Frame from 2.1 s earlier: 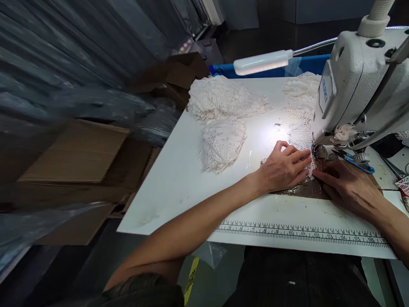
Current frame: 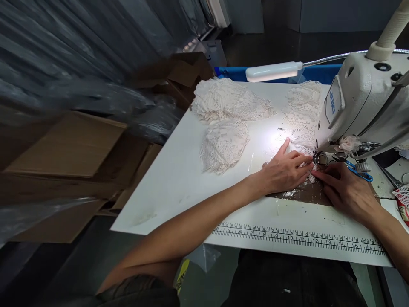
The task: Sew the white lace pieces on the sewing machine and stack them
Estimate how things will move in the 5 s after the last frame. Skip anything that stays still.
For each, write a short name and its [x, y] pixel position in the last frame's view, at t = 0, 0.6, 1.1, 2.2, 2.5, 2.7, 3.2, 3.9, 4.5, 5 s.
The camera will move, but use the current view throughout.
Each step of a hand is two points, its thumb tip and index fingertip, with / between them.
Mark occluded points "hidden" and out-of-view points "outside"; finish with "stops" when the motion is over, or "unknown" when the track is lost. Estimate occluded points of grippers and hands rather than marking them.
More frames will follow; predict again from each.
blue thread snips: [358, 172] [358, 172] [358, 172] [358, 172] [358, 172] [358, 172] [358, 172] [353, 184] [324, 165] [320, 161]
left hand: [309, 173]/[312, 167] [312, 164]/[308, 155] [315, 170]/[312, 171] [316, 168]/[310, 170] [313, 174]/[311, 172] [311, 173]/[310, 173] [309, 172]/[309, 172] [317, 170]/[316, 164] [312, 162]/[313, 145] [311, 162]/[314, 143]
right hand: [325, 182]/[312, 173] [341, 171]/[334, 163] [338, 174]/[331, 165] [338, 175]/[329, 168] unknown

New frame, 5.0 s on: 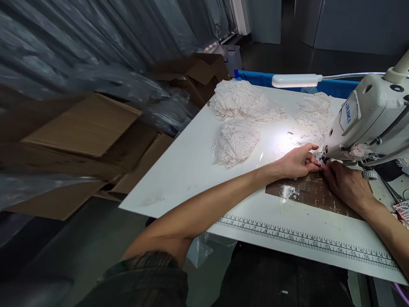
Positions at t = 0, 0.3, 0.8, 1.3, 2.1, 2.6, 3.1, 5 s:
white lace piece: [311, 153] [312, 153] [316, 162] [315, 160] [312, 159] [313, 160] [310, 157] [309, 145]
blue thread snips: [326, 167] [326, 167] hidden hidden [364, 183] stops
left hand: [317, 167]/[322, 150] [316, 168]/[324, 150] [316, 171]/[317, 170] [320, 167]/[317, 171] [320, 173]/[313, 175] [316, 176]/[312, 177] [316, 178]/[311, 178] [313, 166]/[317, 162]
right hand: [324, 167]/[327, 171] [323, 166]/[323, 169] [353, 170]/[355, 178] [342, 173]/[335, 175] [335, 180]/[319, 174] [337, 180]/[322, 173] [331, 185]/[317, 175] [368, 184]/[359, 174]

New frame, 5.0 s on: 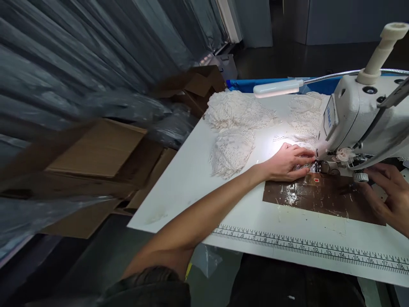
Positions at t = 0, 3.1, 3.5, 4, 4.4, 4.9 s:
white lace piece: hidden [325, 223] [292, 229] [297, 198] [300, 197] [301, 202]
left hand: [308, 169]/[312, 164] [327, 225]/[322, 216] [289, 200]/[289, 184] [300, 182]/[304, 179] [307, 183]/[306, 184] [307, 182]/[302, 183]
right hand: [363, 184]/[355, 174] [346, 205]/[323, 188] [306, 238]/[293, 221] [333, 179]/[324, 173] [325, 186]/[317, 176] [312, 197]/[315, 200]

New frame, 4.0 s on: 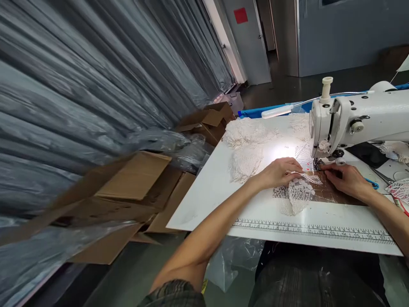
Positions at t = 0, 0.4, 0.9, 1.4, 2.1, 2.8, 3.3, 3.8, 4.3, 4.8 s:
white lace piece: [299, 189] [301, 189] [301, 188] [297, 180] [300, 174] [302, 179] [302, 179] stops
left hand: [300, 176]/[303, 174] [306, 177]/[305, 179] [303, 172]/[301, 175] [307, 167]/[300, 161] [303, 177]/[303, 179] [304, 180]/[305, 182] [306, 179]/[306, 180] [305, 180]/[305, 183] [306, 181]/[305, 183] [308, 179]/[306, 171]
right hand: [326, 171]/[320, 169] [319, 175]/[314, 171] [308, 182]/[312, 188] [315, 181]/[322, 187] [321, 177]/[313, 178] [319, 188]/[308, 187] [319, 186]/[308, 188] [322, 185]/[310, 185] [320, 186]/[309, 182] [320, 186]/[309, 182]

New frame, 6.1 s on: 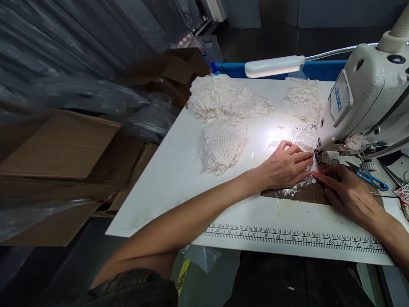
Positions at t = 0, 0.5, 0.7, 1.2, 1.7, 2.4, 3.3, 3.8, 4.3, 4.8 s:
white lace piece: [304, 165] [304, 165] [304, 165] [305, 163] [303, 159] [302, 153] [305, 155] [307, 154] [305, 151] [302, 149]
blue thread snips: [369, 178] [369, 178] [369, 178] [369, 178] [369, 178] [369, 178] [369, 178] [366, 177] [340, 168] [323, 160]
left hand: [312, 171]/[314, 162] [309, 172]/[314, 164] [310, 172]/[314, 163] [309, 172]/[314, 163] [313, 175]/[310, 170] [315, 167]/[311, 160] [314, 168]/[311, 171] [311, 170]/[314, 174] [315, 164]/[313, 147] [310, 160]/[312, 144]
right hand: [326, 184]/[313, 174] [327, 185]/[312, 174] [327, 185]/[312, 175] [327, 184]/[312, 176] [327, 184]/[314, 175] [330, 177]/[318, 164] [337, 176]/[330, 171] [364, 176]/[357, 172] [338, 173]/[339, 180] [321, 163]/[324, 162]

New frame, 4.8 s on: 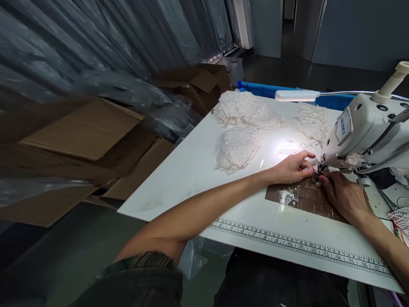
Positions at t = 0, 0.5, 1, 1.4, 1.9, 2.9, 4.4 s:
blue thread snips: [324, 175] [322, 172] [325, 178] [343, 181] [369, 185] stops
left hand: [313, 172]/[316, 159] [313, 171]/[316, 157] [317, 183]/[321, 165] [315, 185]/[313, 183] [318, 179]/[317, 181] [316, 181]/[312, 184] [311, 183]/[313, 180]
right hand: [322, 176]/[325, 177] [320, 175]/[324, 177] [326, 179]/[326, 186] [348, 182]/[345, 182] [331, 191]/[320, 186] [334, 188]/[322, 182] [325, 189]/[316, 181]

